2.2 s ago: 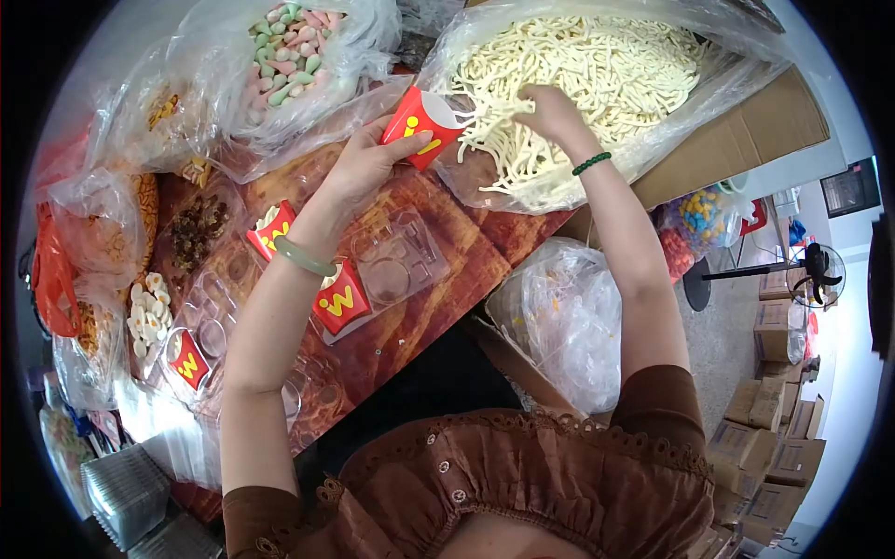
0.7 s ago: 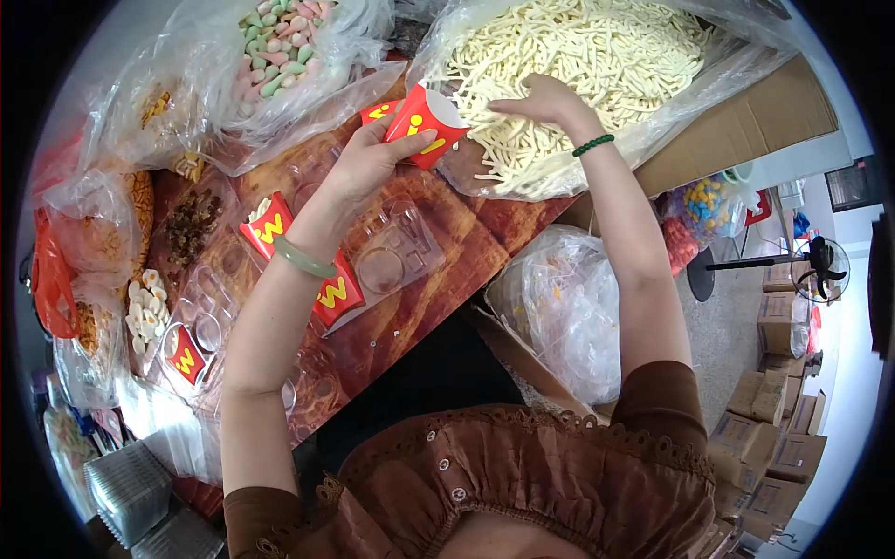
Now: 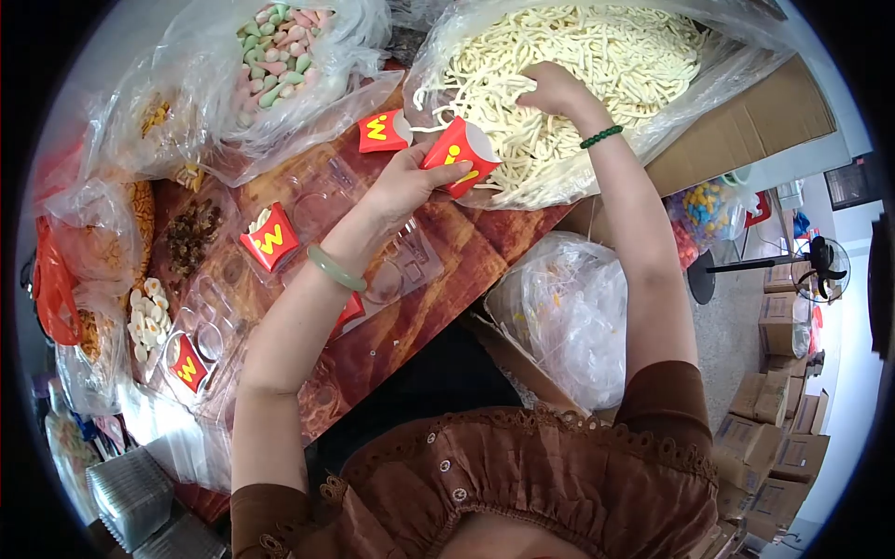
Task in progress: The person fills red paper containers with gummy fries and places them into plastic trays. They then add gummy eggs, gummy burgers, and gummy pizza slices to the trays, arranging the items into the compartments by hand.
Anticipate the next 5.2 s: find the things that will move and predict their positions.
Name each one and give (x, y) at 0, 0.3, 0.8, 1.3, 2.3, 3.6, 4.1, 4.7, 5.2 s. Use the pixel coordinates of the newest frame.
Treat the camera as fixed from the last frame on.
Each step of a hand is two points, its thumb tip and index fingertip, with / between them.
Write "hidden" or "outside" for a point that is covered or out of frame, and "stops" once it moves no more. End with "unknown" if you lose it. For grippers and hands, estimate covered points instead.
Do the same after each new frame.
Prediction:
red paper fry container: (460, 157) (477, 164) (492, 128) (494, 138) (500, 128) (394, 278) (297, 361) (285, 373) (337, 329)
bunch of gummy fries: hidden (514, 112) (500, 98) (507, 113) (512, 100) (365, 249) (274, 357) (265, 371) (330, 305)
left hand: (470, 163)/(467, 150) (483, 169)/(479, 159) (504, 128)/(499, 130) (501, 143)/(497, 135) (509, 137)/(503, 116) (403, 306)/(393, 266) (296, 392)/(273, 358) (285, 406)/(262, 377) (340, 363)/(317, 326)
right hand: (518, 102)/(525, 86) (511, 121)/(520, 110) (533, 100)/(519, 89) (515, 119)/(501, 108) (531, 73)/(530, 68) (399, 287)/(385, 277) (240, 386)/(236, 368) (262, 391)/(245, 387) (400, 192)/(385, 172)

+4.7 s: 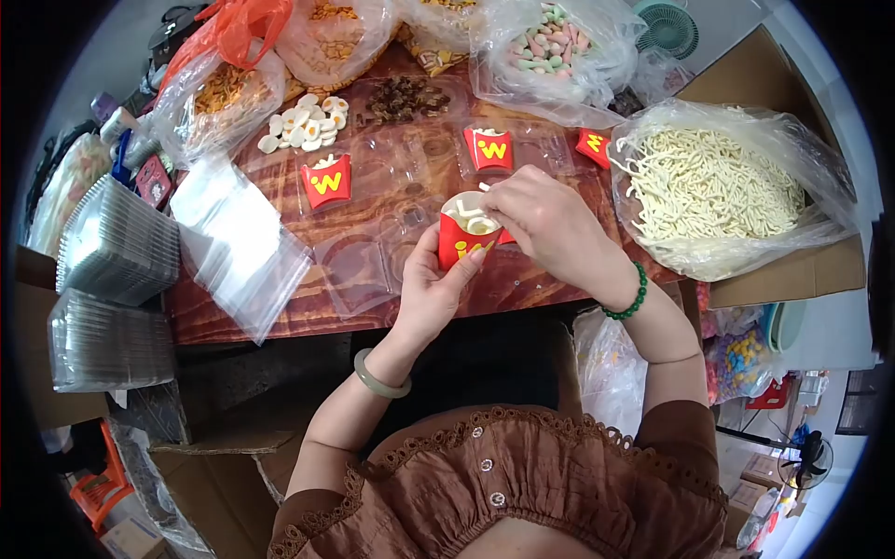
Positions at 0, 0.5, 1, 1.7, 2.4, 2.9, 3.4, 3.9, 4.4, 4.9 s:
red paper fry container: (467, 238) (540, 235) (472, 233) (371, 263) (355, 267) (354, 257) stops
bunch of gummy fries: (473, 217) (544, 216) (473, 210) (369, 234) (354, 236) stops
small pinch of gummy fries: hidden (641, 174) (485, 231) (368, 235) (356, 236) stops
left hand: (479, 251)/(469, 218) (552, 249)/(544, 216) (492, 248)/(475, 213) (388, 267)/(374, 244) (379, 292)/(327, 248) (379, 288)/(324, 249) (299, 130)/(282, 107) (296, 123)/(292, 119) (290, 124)/(290, 113) (272, 114)/(271, 109)
right hand: (501, 215)/(494, 200) (670, 174)/(671, 160) (507, 236)/(499, 221) (380, 260)/(379, 252) (349, 256)/(339, 246) (373, 255)/(365, 239) (313, 129)/(311, 114) (322, 111)/(320, 103) (363, 140)/(361, 138) (360, 145)/(364, 142)

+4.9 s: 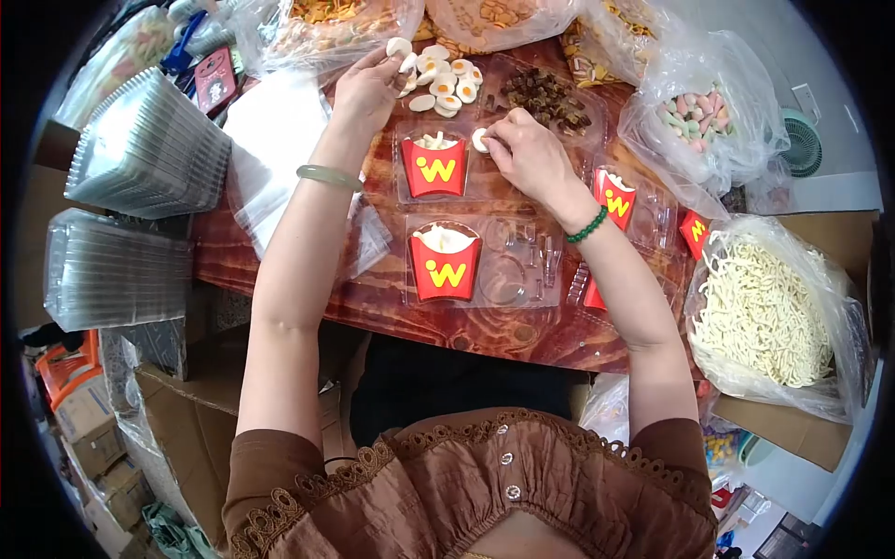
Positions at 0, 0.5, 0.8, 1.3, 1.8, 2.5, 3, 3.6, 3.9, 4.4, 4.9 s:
gummy fried egg: (407, 64) (457, 77) (509, 177) (493, 231) stops
gummy fried egg: (401, 52) (445, 73) (430, 143) (477, 278) (596, 278) (644, 192) stops
gummy fried egg: (396, 48) (436, 68) (411, 130) (488, 280) (556, 283) (626, 282) (641, 297) (643, 281) stops
left hand: (393, 55)/(392, 47) (446, 83)/(452, 70) (417, 151)/(431, 130) (475, 290)/(490, 276) (565, 288)/(565, 278) (629, 284)/(633, 276) (649, 302)/(643, 277) (633, 344)/(646, 319) (344, 25)/(352, 2) outside outside
right hand: (491, 140)/(495, 137) (459, 122)/(464, 96) (517, 187)/(513, 171) (516, 251)/(508, 245) (610, 283)/(607, 270) (650, 194)/(650, 189) (660, 300)/(654, 294) (670, 269)/(670, 264) (655, 285)/(658, 273) (633, 281)/(637, 265) (612, 279)/(613, 269)

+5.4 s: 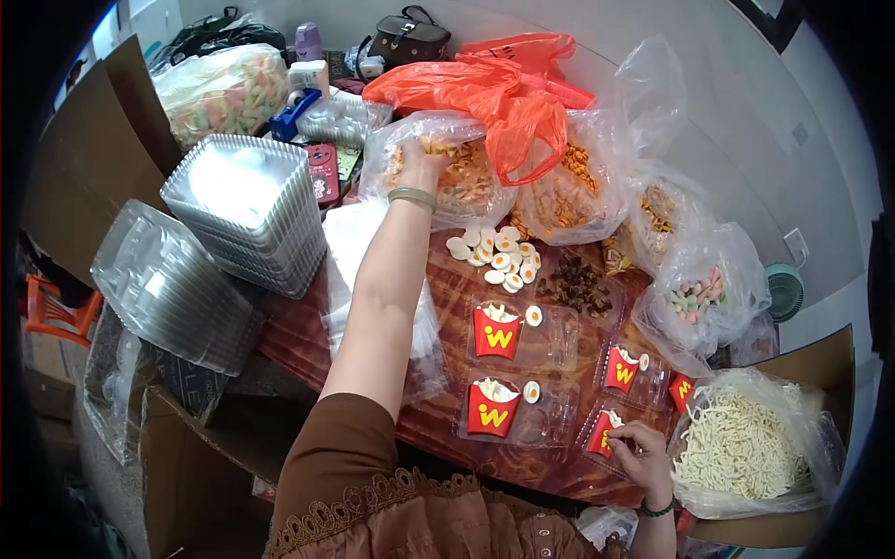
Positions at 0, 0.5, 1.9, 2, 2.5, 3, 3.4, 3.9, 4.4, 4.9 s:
handful of gummy pizza slices: (435, 145) (440, 149) (474, 344) (469, 341) (484, 358) (469, 354) (468, 350) (480, 366) (481, 367) (468, 351)
gummy pizza slice: hidden hidden (533, 339) (534, 342) (535, 352) (537, 364) (539, 375) stops
gummy pizza slice: hidden hidden hidden hidden (505, 339) (535, 345) (526, 346) hidden hidden hidden
gummy pizza slice: hidden hidden hidden hidden hidden hidden hidden (493, 344) (497, 343) (531, 342)
left hand: (445, 145)/(441, 141) (417, 134)/(433, 122) (467, 317)/(491, 317) (462, 315)/(484, 315) (478, 331)/(496, 323) (470, 329)/(480, 316) (470, 327)/(480, 315) (484, 340)/(498, 330) (485, 342)/(498, 330) (471, 328)/(482, 316)
right hand: (612, 443)/(614, 436) (590, 447)/(588, 439) (539, 333)/(547, 331) (541, 339)/(547, 332) (518, 344)/(519, 335) (539, 351)/(544, 342) (531, 353)/(531, 342) (505, 356)/(507, 347) (505, 353)/(507, 341) (540, 354)/(535, 345)

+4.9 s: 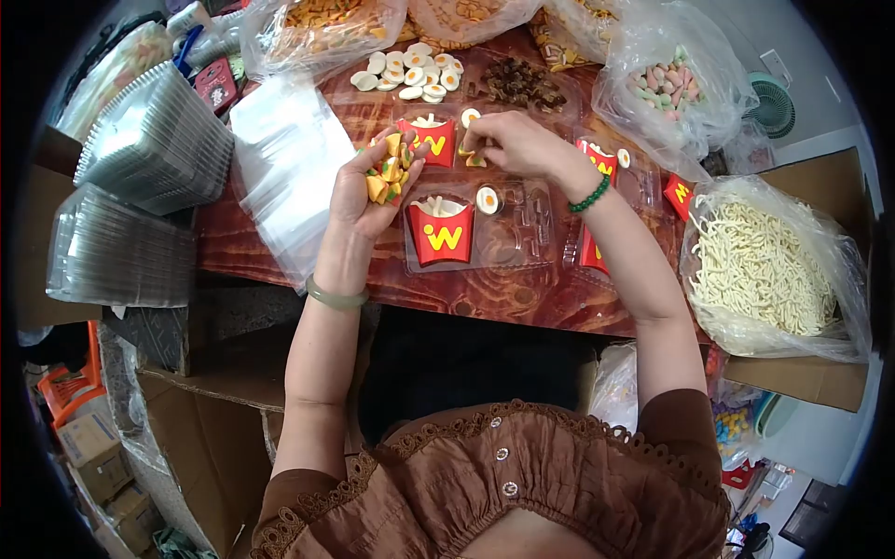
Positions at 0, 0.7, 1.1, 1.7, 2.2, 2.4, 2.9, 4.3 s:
handful of gummy pizza slices: (390, 169) (396, 169) (397, 172) (411, 179) (393, 173) (395, 176) (432, 194) (474, 225)
gummy pizza slice: hidden hidden hidden (424, 145) (483, 160) (483, 159) hidden hidden
gummy pizza slice: hidden hidden hidden hidden hidden hidden (449, 149) (480, 164)
left hand: (382, 141)/(396, 128) (390, 141)/(400, 132) (389, 143)/(401, 130) (400, 146)/(420, 135) (387, 144)/(398, 133) (387, 144)/(402, 130) (423, 151)/(448, 139) (453, 167)/(496, 178)
right hand: (482, 153)/(472, 144) (490, 161)/(481, 155) (486, 162)/(476, 156) (433, 144)/(437, 144) (498, 169)/(491, 158) (491, 161)/(486, 150) (452, 150)/(445, 148) (491, 167)/(482, 159)

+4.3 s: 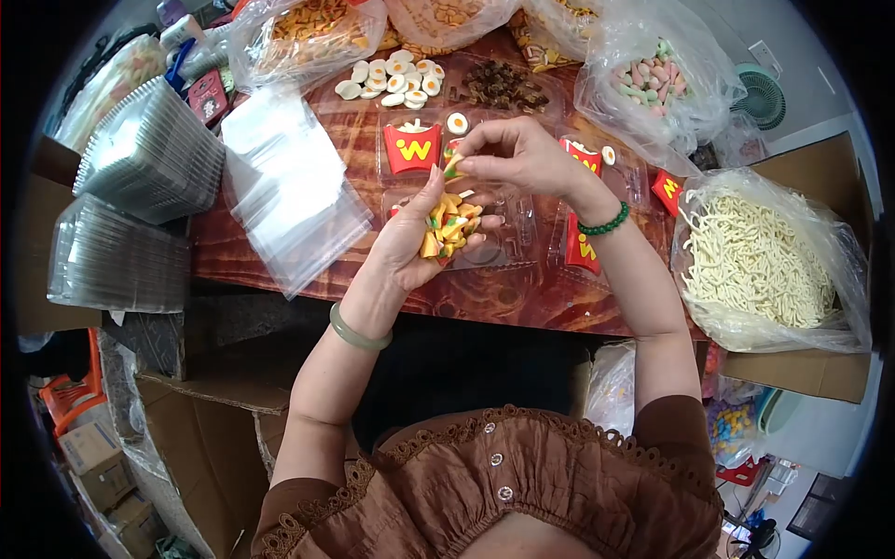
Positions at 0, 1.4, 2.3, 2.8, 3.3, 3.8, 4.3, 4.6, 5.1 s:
handful of gummy pizza slices: (452, 226) (459, 278) (443, 301) (448, 297) (442, 302) (444, 301) (449, 302) (446, 303) (453, 309)
gummy pizza slice: (452, 165) (471, 151) stops
gummy pizza slice: hidden hidden hidden (465, 274) (470, 237) stops
left hand: (429, 170)/(473, 179) (438, 239)/(477, 228) (425, 262)/(456, 249) (426, 260)/(461, 243) (423, 263)/(457, 249) (425, 262)/(458, 246) (427, 263)/(463, 249) (426, 263)/(462, 249) (442, 267)/(472, 260)
right hand: (465, 168)/(457, 161) (479, 165)/(475, 157) (479, 226)/(484, 217) (478, 286)/(472, 274) (474, 228)/(473, 220) (483, 240)/(476, 228) (488, 277)/(486, 270) stops

